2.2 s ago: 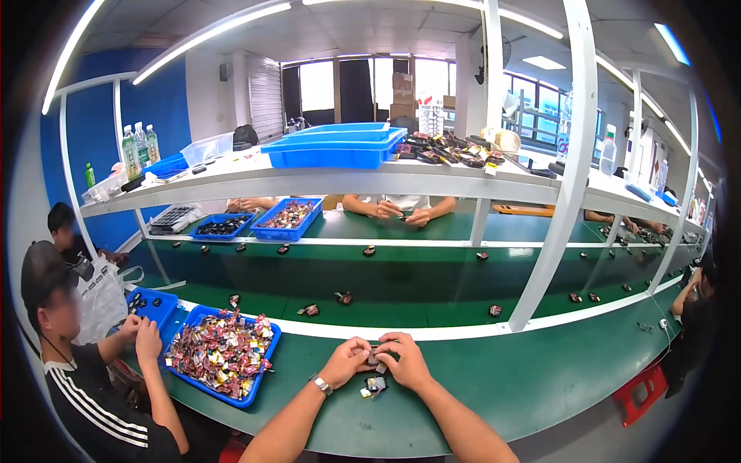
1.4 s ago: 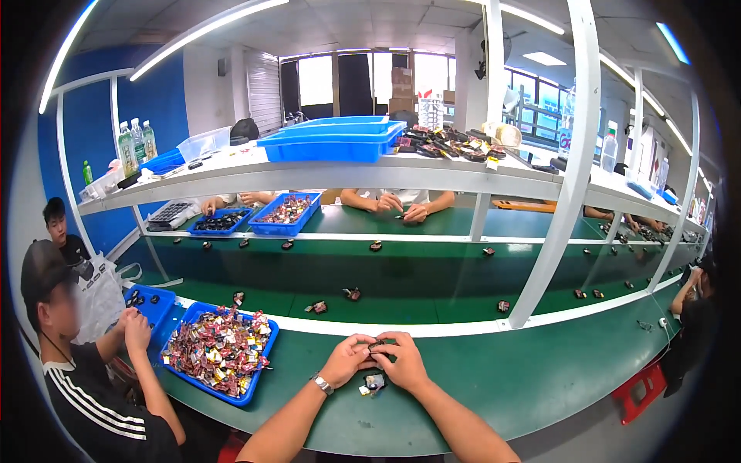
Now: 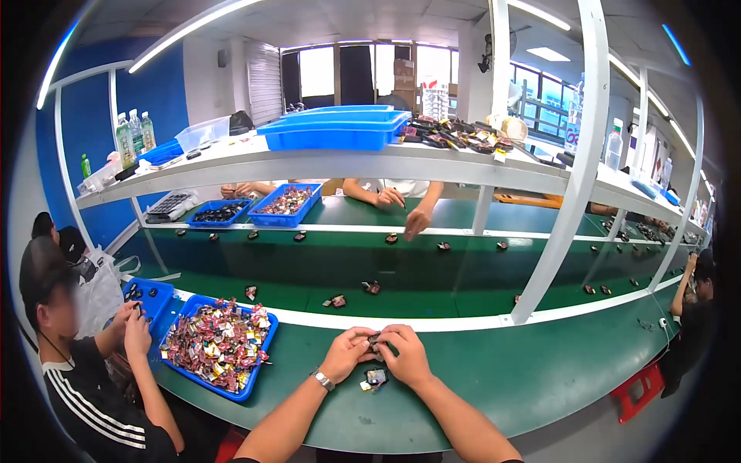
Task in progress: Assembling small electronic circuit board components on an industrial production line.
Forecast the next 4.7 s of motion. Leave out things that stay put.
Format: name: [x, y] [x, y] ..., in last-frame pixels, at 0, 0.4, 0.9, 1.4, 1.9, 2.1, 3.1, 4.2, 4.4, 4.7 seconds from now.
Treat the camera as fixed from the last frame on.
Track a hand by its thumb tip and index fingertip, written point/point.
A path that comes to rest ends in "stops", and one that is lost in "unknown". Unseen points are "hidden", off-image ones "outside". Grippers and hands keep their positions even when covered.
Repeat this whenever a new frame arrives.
black casing with red circuit board and battery: [375, 343] [375, 344] [373, 345] [379, 342] [394, 335] [404, 340] hidden hidden hidden hidden
black casing with red circuit board and battery: [372, 287] [372, 287] [372, 287] [372, 287] [372, 287] [372, 287] [372, 287] [431, 288] [426, 293] [377, 353]
left hand: [367, 342]/[372, 334] [368, 343]/[373, 334] [367, 342]/[373, 334] [368, 343]/[372, 334] [368, 339]/[373, 330] [372, 342]/[377, 336] [376, 346]/[383, 342] [367, 342]/[373, 337] [364, 340]/[371, 335] [371, 340]/[385, 342]
right hand: [379, 346]/[380, 340] [381, 344]/[380, 339] [379, 347]/[378, 338] [378, 347]/[380, 336] [394, 339]/[398, 326] [405, 342]/[408, 330] [479, 96]/[488, 83] [426, 296]/[433, 292] [424, 303]/[428, 294] [392, 358]/[382, 339]

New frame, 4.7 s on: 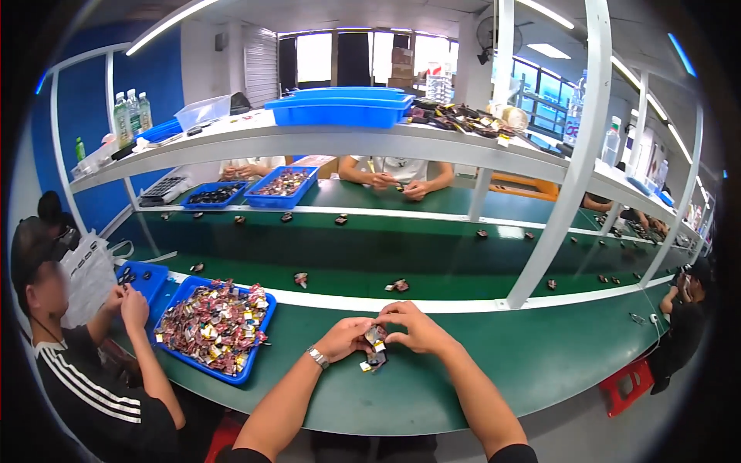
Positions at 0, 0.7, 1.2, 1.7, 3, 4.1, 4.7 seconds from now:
left hand: [369, 322]/[381, 325] [367, 328]/[373, 318] [368, 332]/[374, 319] [365, 329]/[373, 319] [365, 327]/[370, 319] stops
right hand: [389, 340]/[379, 321] [381, 336]/[377, 328] [377, 337]/[375, 332] [375, 334]/[373, 329] stops

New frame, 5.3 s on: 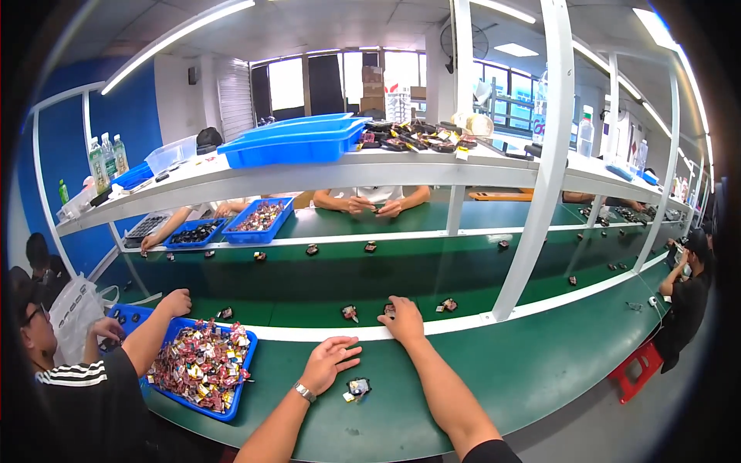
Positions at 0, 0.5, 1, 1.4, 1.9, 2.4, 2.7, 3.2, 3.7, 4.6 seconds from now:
black casing with red circuit board and battery: [390, 310] [402, 310] [402, 310] [402, 310] [402, 310] [415, 308] [425, 307] [441, 306] [446, 306] [467, 303]
black casing with red circuit board and battery: [448, 304] [457, 300] [460, 308] [466, 293] [517, 282] [524, 287] [523, 285] [526, 283] [502, 288] [317, 351]
left hand: [344, 350]/[349, 341] [346, 351]/[352, 343] [344, 352]/[351, 346] [356, 352]/[361, 351] [398, 302]/[394, 305] [407, 303]/[400, 306] [408, 300]/[403, 304] [416, 301]/[410, 305] [392, 324]/[394, 326] [351, 349]/[353, 340]
right hand: [382, 318]/[392, 298] [451, 309]/[461, 295] [460, 305]/[465, 298] [447, 295]/[449, 289] [448, 288]/[446, 283] [445, 287]/[444, 282] [445, 286]/[444, 281] [450, 286]/[448, 281] [432, 291]/[431, 286] [366, 361]/[354, 346]

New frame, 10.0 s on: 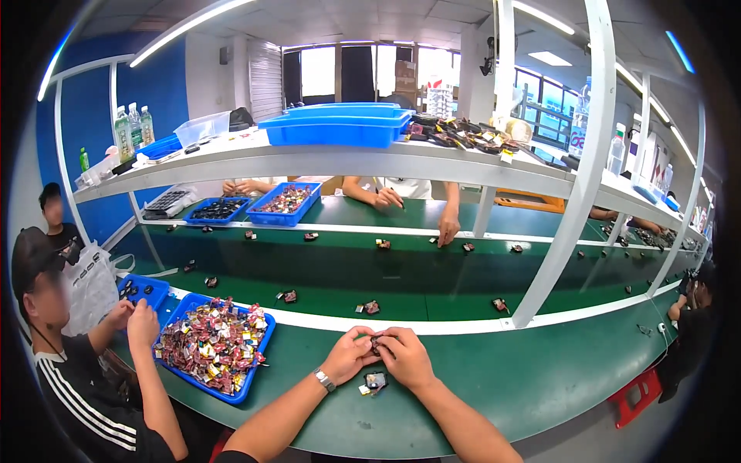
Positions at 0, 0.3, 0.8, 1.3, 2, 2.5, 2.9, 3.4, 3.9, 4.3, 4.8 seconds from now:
black casing with red circuit board and battery: [376, 344] [379, 343] [385, 343] [394, 342] [393, 345] [399, 344] [393, 346] [397, 347] [394, 349] [453, 310] [480, 315]
black casing with red circuit board and battery: [370, 307] [370, 307] [370, 307] [370, 307] [370, 307] [370, 307] [370, 307] [370, 307] [370, 307] [370, 307] [438, 318]
right hand: [381, 347]/[382, 340] [381, 347]/[383, 340] [381, 346]/[384, 341] [381, 347]/[383, 341] [379, 347]/[380, 342] [382, 346]/[384, 339] [378, 348]/[380, 342] [380, 347]/[382, 339] [383, 348]/[386, 339] [458, 297]/[464, 295] [433, 314]/[447, 299]

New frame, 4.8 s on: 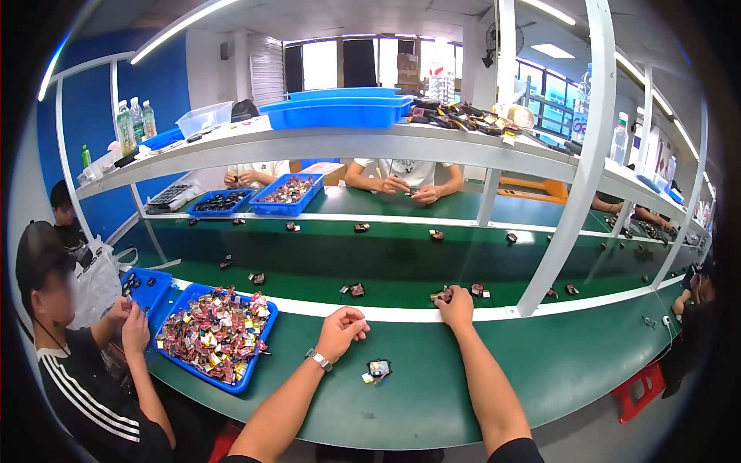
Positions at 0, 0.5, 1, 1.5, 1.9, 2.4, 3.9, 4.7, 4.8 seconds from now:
black casing with red circuit board and battery: [443, 296] [374, 339] [365, 340] [375, 336] [381, 336] [378, 336] [389, 330] [408, 328] [408, 328]
left hand: [363, 322]/[363, 319] [362, 317]/[373, 323] [372, 332]/[381, 322] [376, 342]/[386, 326] [376, 339]/[384, 326] [374, 335]/[377, 329] stops
right hand: [436, 304]/[450, 288] [387, 343]/[388, 313] [385, 348]/[381, 335] [386, 341]/[385, 336] [383, 347]/[382, 341] [386, 339]/[382, 335] [381, 339]/[379, 332] stops

